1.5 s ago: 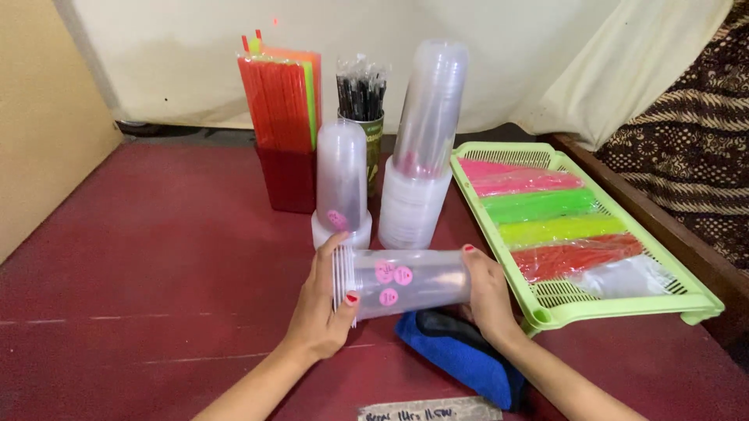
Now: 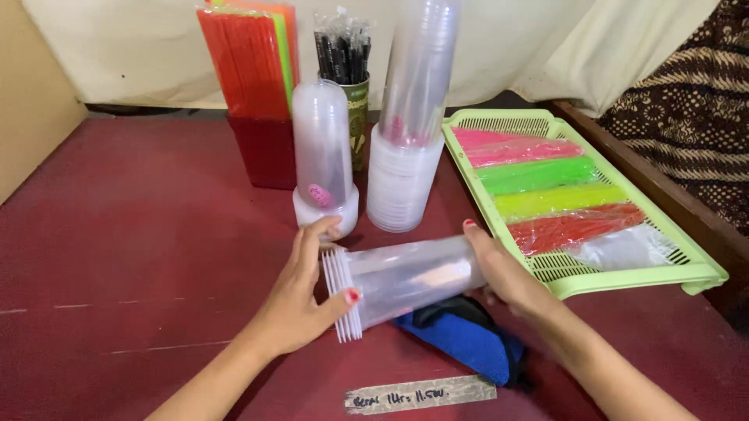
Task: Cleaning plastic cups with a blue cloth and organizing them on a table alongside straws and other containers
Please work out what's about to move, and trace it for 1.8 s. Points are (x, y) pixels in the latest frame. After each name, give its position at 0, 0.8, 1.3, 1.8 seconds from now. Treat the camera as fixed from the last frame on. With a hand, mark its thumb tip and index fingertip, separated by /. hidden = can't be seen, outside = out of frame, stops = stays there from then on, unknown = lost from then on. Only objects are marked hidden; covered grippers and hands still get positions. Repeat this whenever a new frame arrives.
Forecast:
short stack of clear plastic cups with pink stickers: (405, 281) (395, 265) (401, 273) (412, 274)
left hand: (354, 295)/(339, 223) (329, 243)/(328, 225) (328, 237)/(342, 248) (335, 279)/(356, 254)
right hand: (468, 221)/(463, 264) (461, 214)/(455, 243) (488, 270)/(455, 224) (506, 273)/(471, 229)

